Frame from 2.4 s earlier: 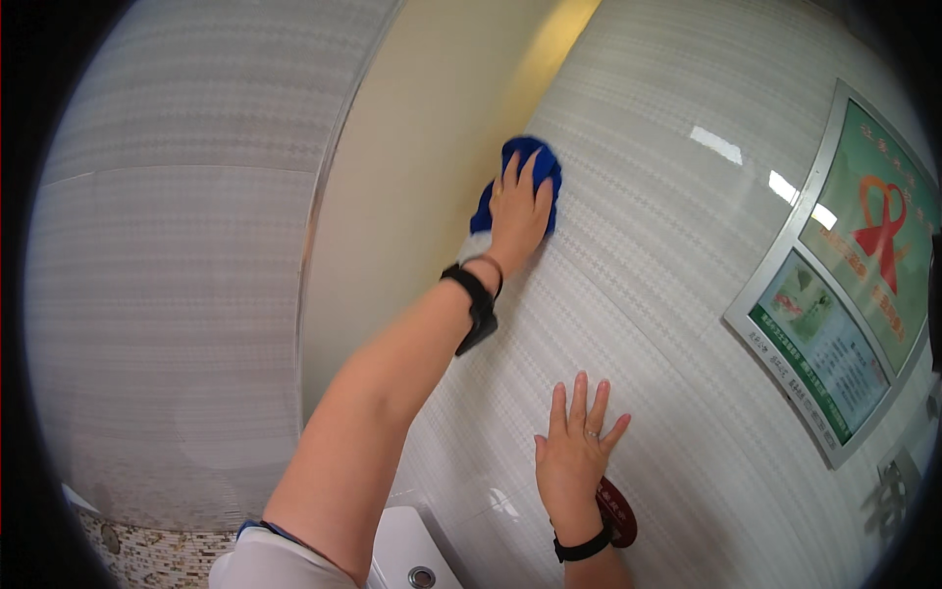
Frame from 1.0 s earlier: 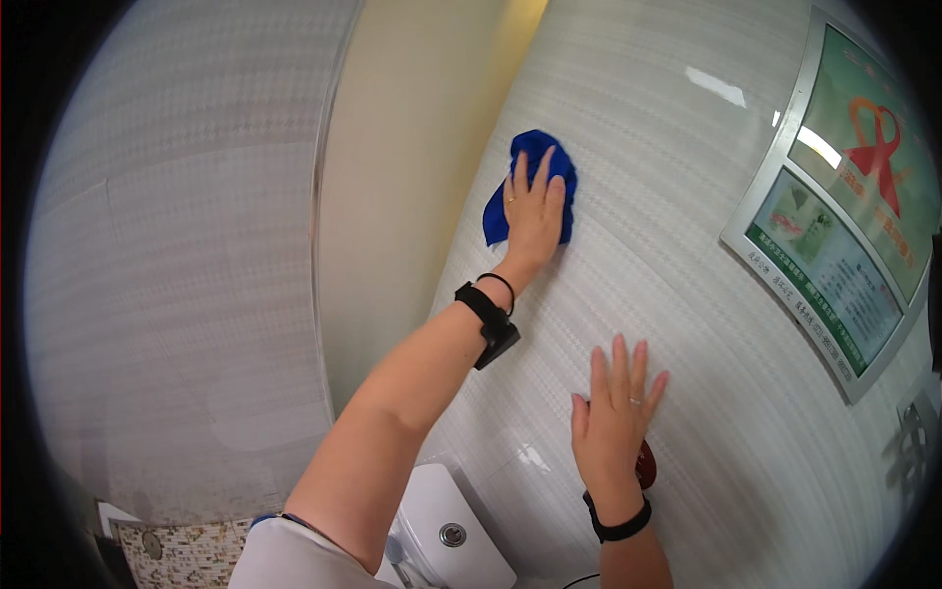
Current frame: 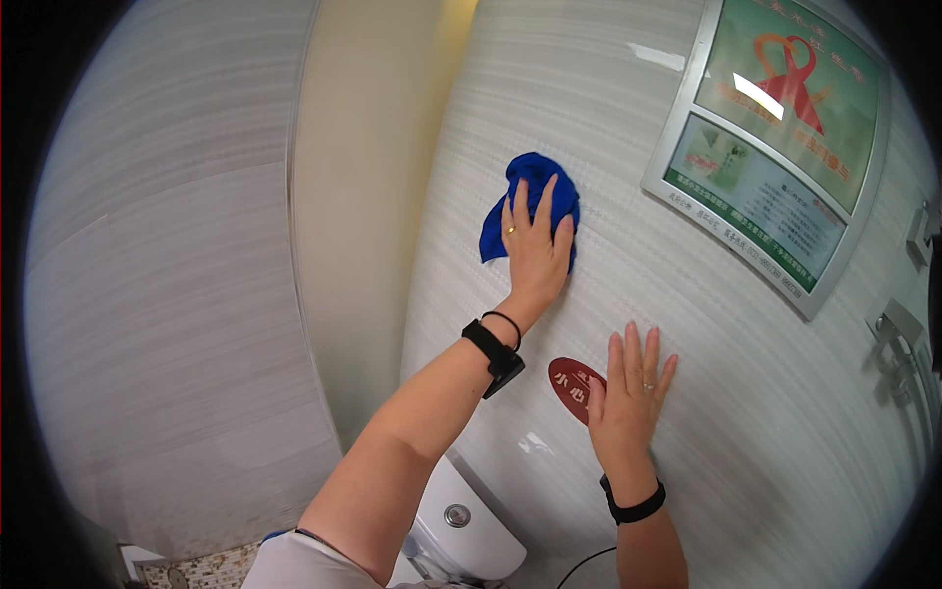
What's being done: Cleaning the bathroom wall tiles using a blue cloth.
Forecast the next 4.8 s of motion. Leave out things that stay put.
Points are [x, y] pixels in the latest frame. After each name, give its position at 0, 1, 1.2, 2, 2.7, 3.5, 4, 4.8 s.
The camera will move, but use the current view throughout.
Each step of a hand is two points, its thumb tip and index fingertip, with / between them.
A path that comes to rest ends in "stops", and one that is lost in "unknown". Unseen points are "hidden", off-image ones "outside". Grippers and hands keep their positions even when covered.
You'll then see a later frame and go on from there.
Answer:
blue cleaning cloth: [533, 212] [579, 283] [586, 185] [692, 74] [664, 122] [820, 202] [847, 222] [789, 284]
left hand: [574, 221]/[557, 182] [610, 314]/[614, 270] [620, 210]/[618, 161] [730, 90]/[732, 48] [702, 119]/[700, 72] [836, 250]/[867, 210] [859, 283]/[890, 239] [795, 316]/[835, 279]
right hand: [600, 381]/[622, 337] [620, 396]/[635, 356] [629, 412]/[644, 376] [678, 417]/[681, 397] [669, 425]/[674, 401] [680, 439]/[683, 423] [680, 454]/[681, 441] [680, 465]/[681, 454]

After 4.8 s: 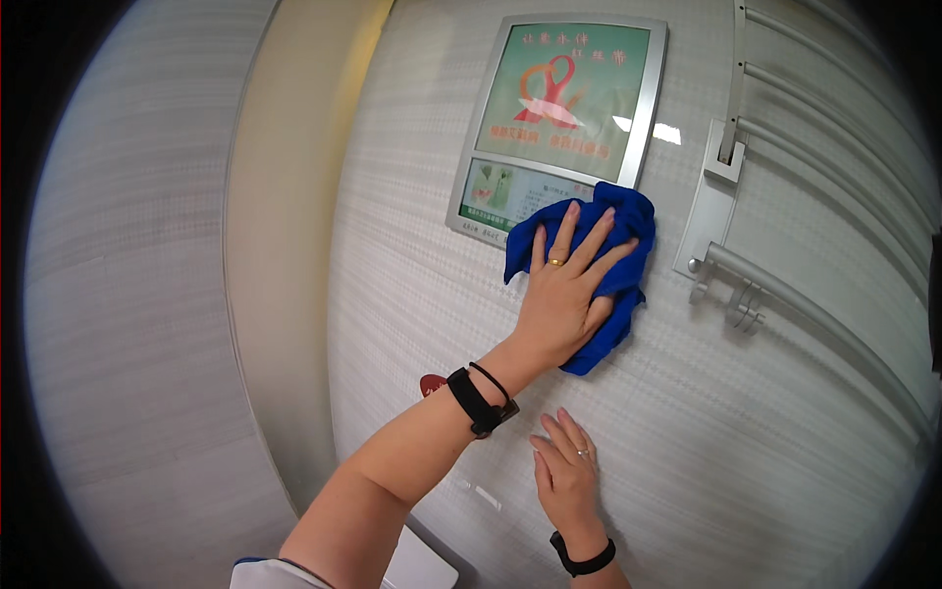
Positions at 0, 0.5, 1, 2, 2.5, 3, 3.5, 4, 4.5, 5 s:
blue cleaning cloth: [586, 268] [468, 226] [499, 302] [470, 294] [426, 282] [499, 289] [613, 320] [615, 401] [554, 422] [533, 427]
left hand: [606, 294]/[638, 249] [472, 205]/[482, 154] [502, 301]/[490, 251] [459, 282]/[458, 261] [450, 294]/[431, 261] [528, 307]/[511, 271] [643, 370]/[659, 322] [645, 443]/[655, 407] [594, 447]/[590, 411] [573, 450]/[564, 417]
right hand: [544, 454]/[541, 443] [540, 455]/[538, 444] [508, 398]/[523, 365] [495, 295]/[509, 269] [465, 293]/[470, 262] [580, 425]/[577, 399] [638, 462]/[639, 442] [643, 491]/[641, 475] [602, 502]/[602, 487] [582, 491]/[585, 472]

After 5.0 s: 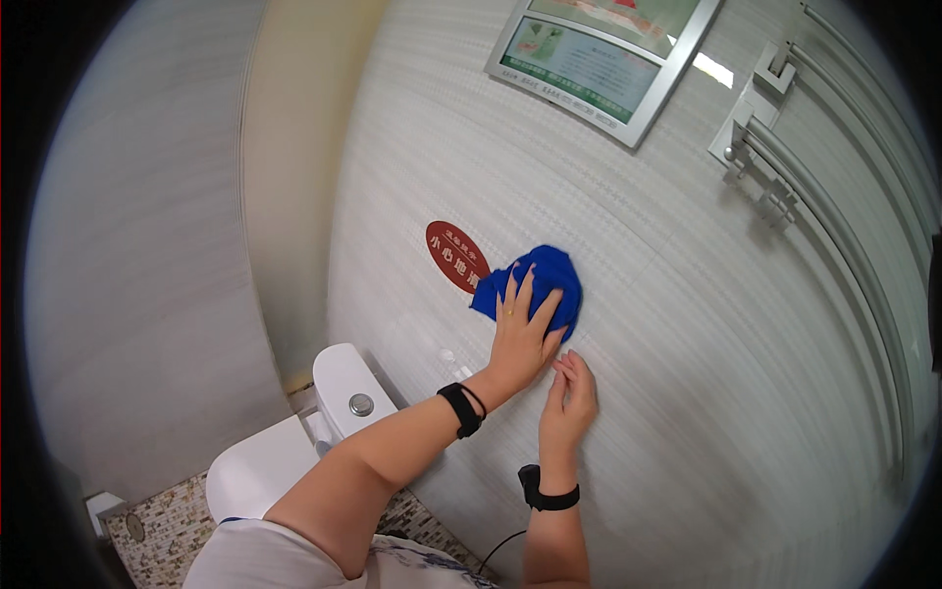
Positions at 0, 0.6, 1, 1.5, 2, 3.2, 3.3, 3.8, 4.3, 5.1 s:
blue cleaning cloth: [533, 293] [553, 201] [506, 248] [478, 196] [426, 174] [465, 275] [455, 263] [437, 290] [540, 296] [526, 341]
left hand: [569, 328]/[567, 289] [595, 238]/[588, 189] [547, 277]/[535, 234] [520, 218]/[504, 176] [455, 167]/[425, 149] [489, 298]/[479, 262] [483, 287]/[470, 251] [457, 292]/[435, 270] [569, 332]/[567, 291] [557, 375]/[551, 342]
right hand: [569, 373]/[576, 354] [555, 340]/[567, 316] [537, 335]/[546, 313] [515, 311]/[521, 288] [516, 310]/[521, 290] [533, 352]/[531, 343] [533, 353]/[531, 344] [529, 353]/[526, 345] [563, 381]/[560, 370] [553, 406]/[559, 386]

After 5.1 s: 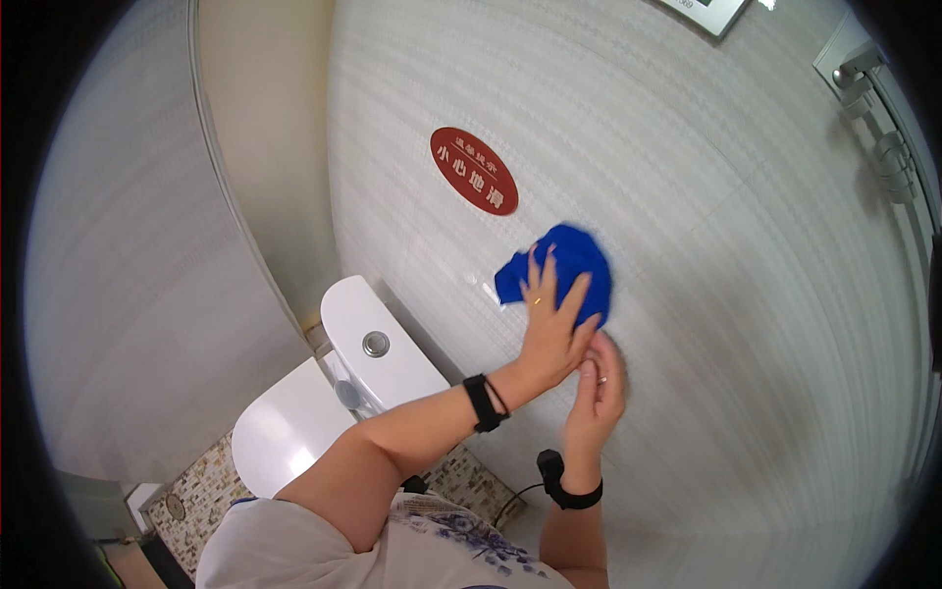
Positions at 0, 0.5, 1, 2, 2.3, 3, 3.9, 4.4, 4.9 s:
blue cleaning cloth: [561, 275] [532, 319] [502, 351] [470, 315] [474, 231] [444, 276] [421, 245] [414, 161] [407, 227]
left hand: [598, 319]/[593, 277] [569, 352]/[551, 322] [530, 358]/[498, 339] [490, 307]/[464, 295] [519, 244]/[484, 216] [460, 263]/[436, 260] [436, 234]/[417, 228] [448, 163]/[429, 139] [422, 213]/[404, 209]
right hand: [593, 362]/[602, 336] [570, 376]/[574, 356] [534, 383]/[535, 365] [496, 340]/[503, 317] [532, 307]/[540, 286] [499, 303]/[504, 281] [465, 265]/[469, 244] [455, 237]/[463, 210] [462, 236]/[471, 215]

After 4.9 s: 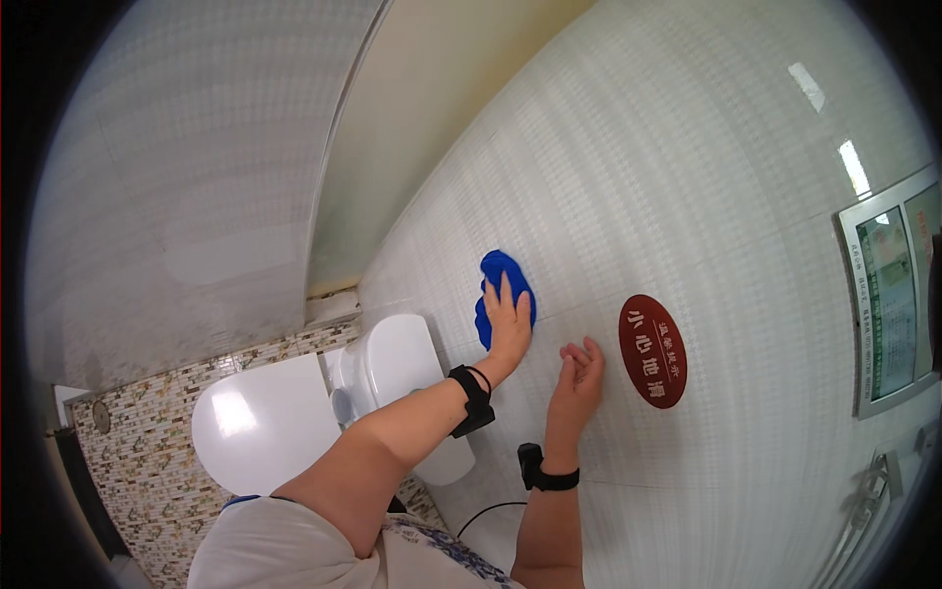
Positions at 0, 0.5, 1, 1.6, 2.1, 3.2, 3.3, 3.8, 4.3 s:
blue cleaning cloth: [505, 297] [553, 222] [494, 242] [483, 216] [526, 158] [449, 176] [438, 195] [430, 229] [438, 243]
left hand: [530, 295]/[506, 273] [593, 244]/[579, 206] [523, 237]/[499, 217] [511, 213]/[489, 194] [560, 166]/[543, 138] [469, 173]/[451, 159] [455, 186]/[439, 174] [438, 215]/[426, 216] [449, 228]/[434, 222]
right hand: [576, 359]/[590, 341] [550, 330]/[571, 306] [532, 321]/[550, 297] [524, 318]/[543, 293] [525, 316]/[539, 294] [523, 321]/[539, 295] [524, 320]/[540, 294] [525, 323]/[539, 298] [512, 353]/[525, 325]

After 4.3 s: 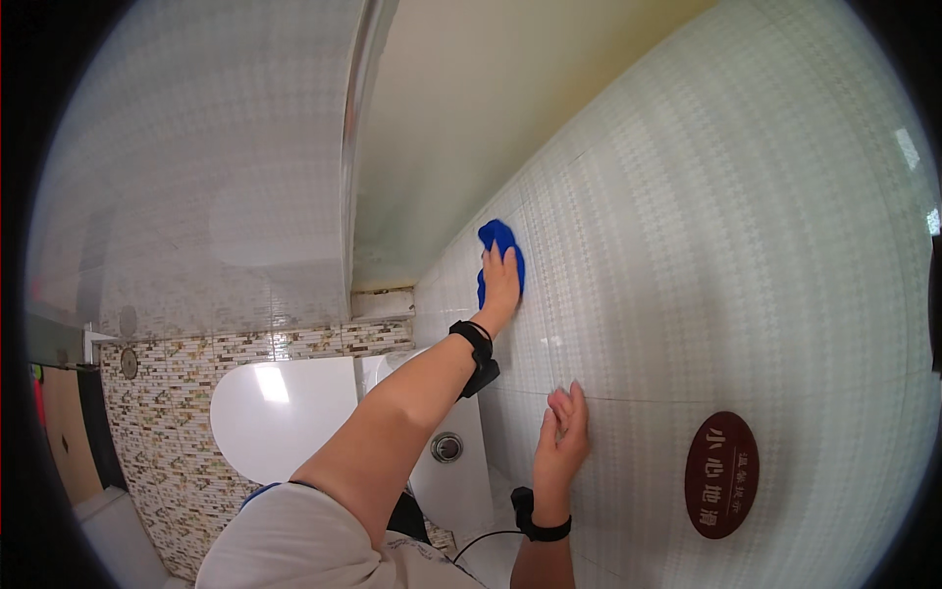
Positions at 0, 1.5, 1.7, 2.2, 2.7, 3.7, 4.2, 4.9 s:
blue cleaning cloth: [500, 264] [539, 339] [493, 346] [564, 389] [491, 403] [491, 420] [531, 452] [555, 484]
left hand: [515, 249]/[499, 238] [557, 355]/[536, 326] [511, 341]/[491, 328] [585, 418]/[570, 378] [498, 378]/[478, 378] [502, 398]/[486, 394] [549, 465]/[529, 438] [567, 499]/[548, 467]
right hand: [559, 415]/[580, 386] [548, 453]/[570, 427] [544, 462]/[566, 436] [547, 482]/[569, 459] [542, 501]/[564, 482] [537, 538]/[557, 521] unknown

